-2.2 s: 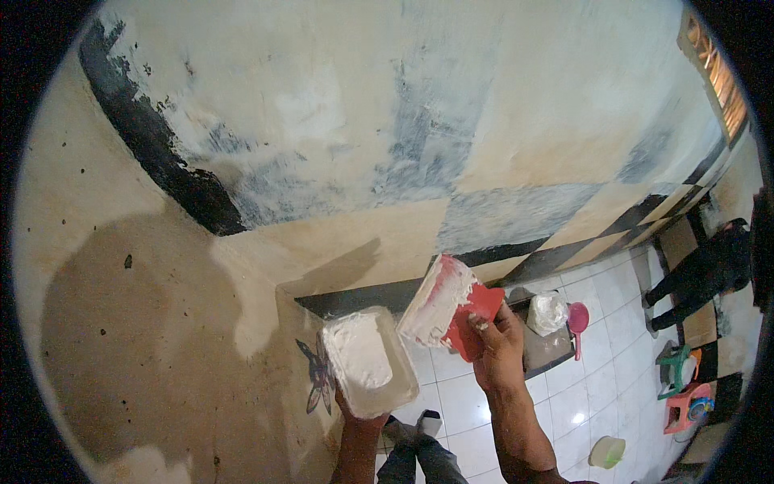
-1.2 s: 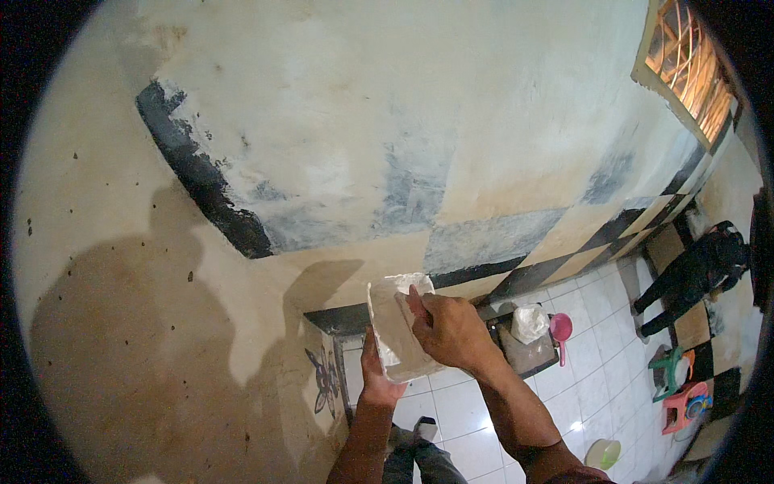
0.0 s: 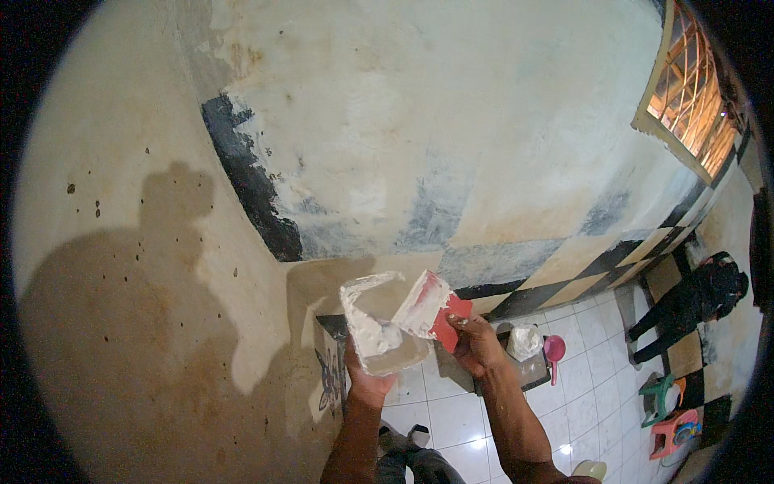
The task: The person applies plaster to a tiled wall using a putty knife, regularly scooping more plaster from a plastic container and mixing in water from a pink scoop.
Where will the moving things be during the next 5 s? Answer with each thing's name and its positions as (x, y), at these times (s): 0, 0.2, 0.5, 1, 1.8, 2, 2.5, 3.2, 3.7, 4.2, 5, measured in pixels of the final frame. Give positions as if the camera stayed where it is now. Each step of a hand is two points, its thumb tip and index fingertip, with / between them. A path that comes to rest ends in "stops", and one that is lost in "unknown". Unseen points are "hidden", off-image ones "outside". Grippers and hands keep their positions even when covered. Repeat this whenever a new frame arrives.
plastic container of plaster: (382, 323) (361, 319) (343, 329) (338, 345) (341, 353) (336, 356) (344, 352) (344, 356) (333, 355) (334, 361) (340, 357)
red putty knife: (433, 311) (436, 293) (425, 271) (424, 250) (428, 269) (425, 274) (439, 249) (439, 234) (417, 153) (432, 279) (432, 266)
left hand: (352, 331)/(372, 312) (331, 331)/(352, 309) (315, 336)/(334, 314) (310, 351)/(327, 329) (315, 352)/(330, 340) (318, 353)/(327, 344) (312, 355)/(326, 335) (317, 353)/(327, 338) (303, 369)/(320, 343) (305, 366)/(324, 342) (307, 363)/(326, 338)
right hand: (454, 313)/(447, 303) (443, 301)/(438, 293) (429, 274)/(425, 267) (429, 259)/(424, 249) (427, 268)/(425, 264) (425, 270)/(425, 263) (442, 247)/(439, 247) (446, 233)/(441, 230) (417, 147)/(418, 150) (435, 275)/(432, 273) (442, 263)/(440, 264)

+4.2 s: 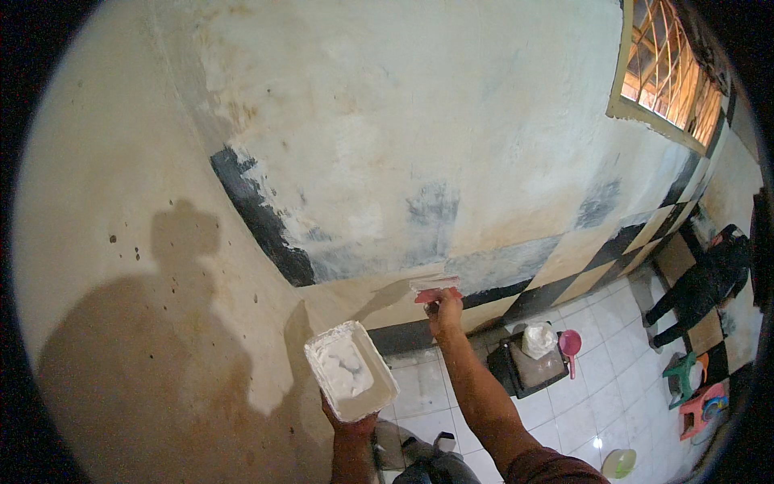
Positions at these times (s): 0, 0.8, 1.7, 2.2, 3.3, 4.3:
plastic container of plaster: (351, 371) (356, 368) (362, 363) (371, 360) (364, 359) (361, 355)
red putty knife: (435, 289) (432, 277) (451, 229) (440, 259) (438, 272) (445, 169)
left hand: (324, 378)/(340, 355) (327, 375)/(342, 352) (331, 370)/(345, 343) (338, 371)/(354, 348) (344, 367)/(351, 344) (353, 364)/(351, 343)
right hand: (438, 285)/(435, 283) (441, 273)/(439, 274) (450, 241)/(455, 242) (431, 282)/(426, 268) (433, 294)/(436, 283) (435, 201)/(442, 207)

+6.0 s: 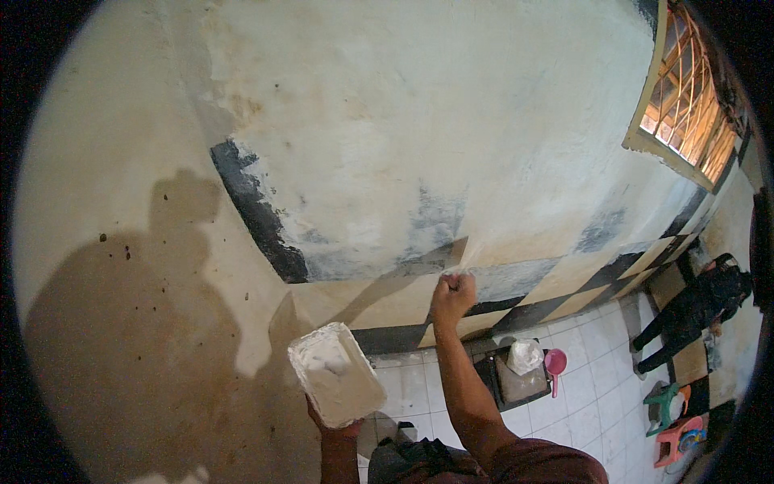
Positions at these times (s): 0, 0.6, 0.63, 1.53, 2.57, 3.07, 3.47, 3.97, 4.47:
plastic container of plaster: (336, 375) (347, 372) (348, 371) (339, 375) (344, 373) (345, 372) (347, 369) (344, 367) (347, 363)
red putty knife: (458, 269) (448, 233) (436, 234) (415, 308) (439, 206) (440, 248) (416, 290) (440, 196) (426, 296)
left hand: (306, 387)/(319, 365) (316, 384)/(335, 363) (317, 384)/(335, 363) (318, 389)/(333, 368) (319, 381)/(335, 375) (315, 390)/(333, 372) (318, 382)/(338, 364) (314, 381)/(332, 360) (316, 377)/(335, 355)
right hand: (440, 277)/(444, 283) (423, 250)/(427, 255) (405, 251)/(410, 255) (425, 308)/(427, 302) (452, 191)/(442, 193) (454, 262)/(458, 249) (414, 296)/(415, 293) (461, 187)/(449, 187) (430, 304)/(432, 298)

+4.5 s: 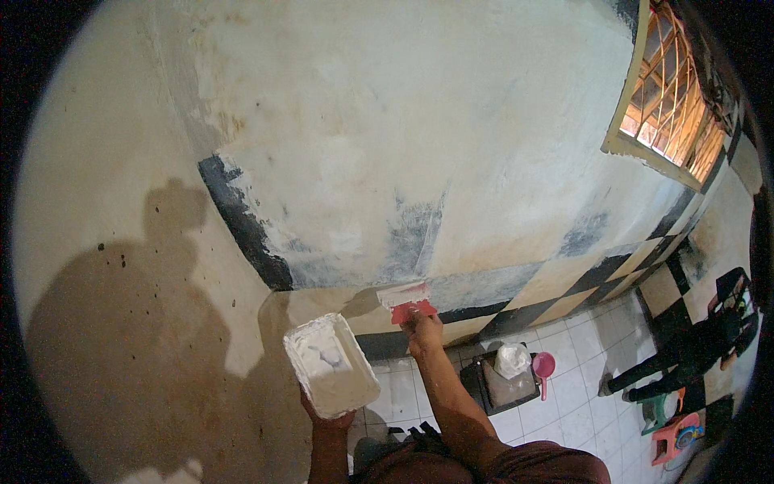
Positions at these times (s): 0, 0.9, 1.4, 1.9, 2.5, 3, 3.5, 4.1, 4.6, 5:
plastic container of plaster: (331, 365) (337, 366) (331, 373) (337, 376) (337, 381) (318, 395) (329, 397) (320, 409) (341, 403) (320, 414)
red putty knife: (408, 301) (436, 247) (418, 229) (425, 247) (412, 301) (357, 258) (447, 295) (299, 292) (461, 285) (306, 296)
left hand: (301, 379)/(320, 358) (311, 373)/(324, 353) (303, 386)/(319, 365) (306, 387)/(325, 367) (307, 394)/(324, 376) (290, 406)/(305, 385) (295, 404)/(308, 385) (285, 405)/(296, 388) (295, 408)/(306, 391) (284, 412)/(292, 396)
right hand: (412, 309)/(414, 303) (439, 257)/(446, 256) (399, 228)/(405, 226) (415, 275)/(424, 268) (403, 326)/(401, 308) (330, 275)/(334, 270) (442, 303)/(445, 306) (296, 314)/(300, 308) (451, 295)/(454, 297) (297, 318)/(301, 313)

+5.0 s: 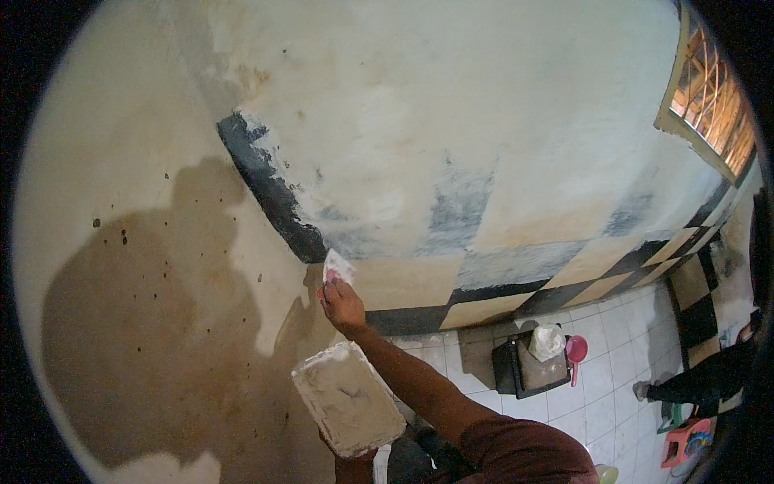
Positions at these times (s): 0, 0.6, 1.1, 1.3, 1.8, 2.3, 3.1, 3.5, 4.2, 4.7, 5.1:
plastic container of plaster: (348, 399) (358, 401) (341, 407) (359, 399) (358, 392) (359, 386) (347, 398) (346, 399) (351, 402) stops
red putty knife: (336, 271) (456, 272) (370, 311) (463, 297) (355, 289) (485, 270) (474, 288) (347, 285) (417, 317) (382, 278) (454, 289)
left hand: (309, 398)/(319, 380) (306, 397)/(315, 380) (298, 393)/(305, 377) (314, 388)/(320, 373) (319, 386)/(325, 374) (330, 388)/(334, 377) (337, 394)/(341, 384) (335, 396)/(337, 387) (339, 403)/(340, 395) stops
right hand: (325, 295)/(330, 289) (444, 282)/(445, 285) (363, 325)/(366, 319) (452, 311)/(456, 313) (341, 307)/(348, 296) (470, 282)/(472, 285) (451, 299)/(454, 300) (338, 309)/(344, 304) (419, 335)/(415, 328) (361, 293)/(367, 287) (448, 289)/(448, 291)

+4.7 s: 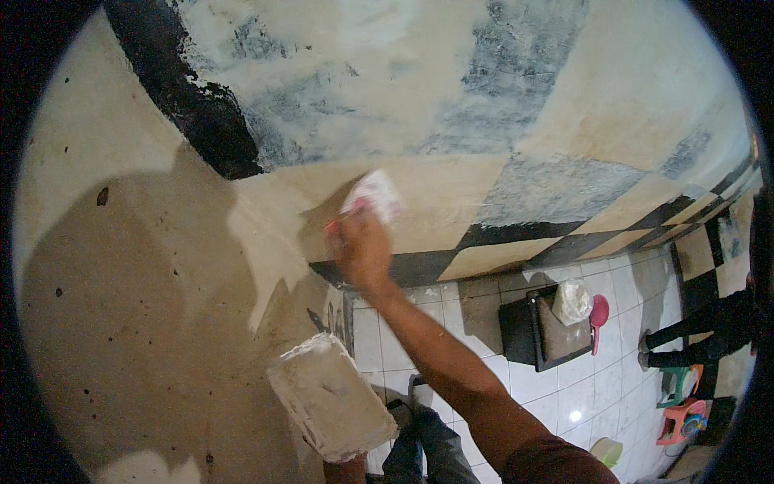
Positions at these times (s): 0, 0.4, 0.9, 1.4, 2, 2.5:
plastic container of plaster: (331, 397) (330, 398) (337, 391) (344, 357) (336, 366) (337, 371)
red putty knife: (366, 206) (491, 221) (398, 240) (346, 238) (344, 226) (393, 257)
left hand: (320, 400)/(321, 386) (315, 396)/(316, 382) (316, 387)/(316, 372) (315, 393)/(314, 380) (315, 391)/(313, 379) (314, 372)/(312, 360)
right hand: (334, 233)/(342, 221) (480, 222)/(481, 225) (386, 277)/(390, 275) (335, 274)/(339, 265) (323, 263)/(323, 256) (391, 282)/(383, 270)

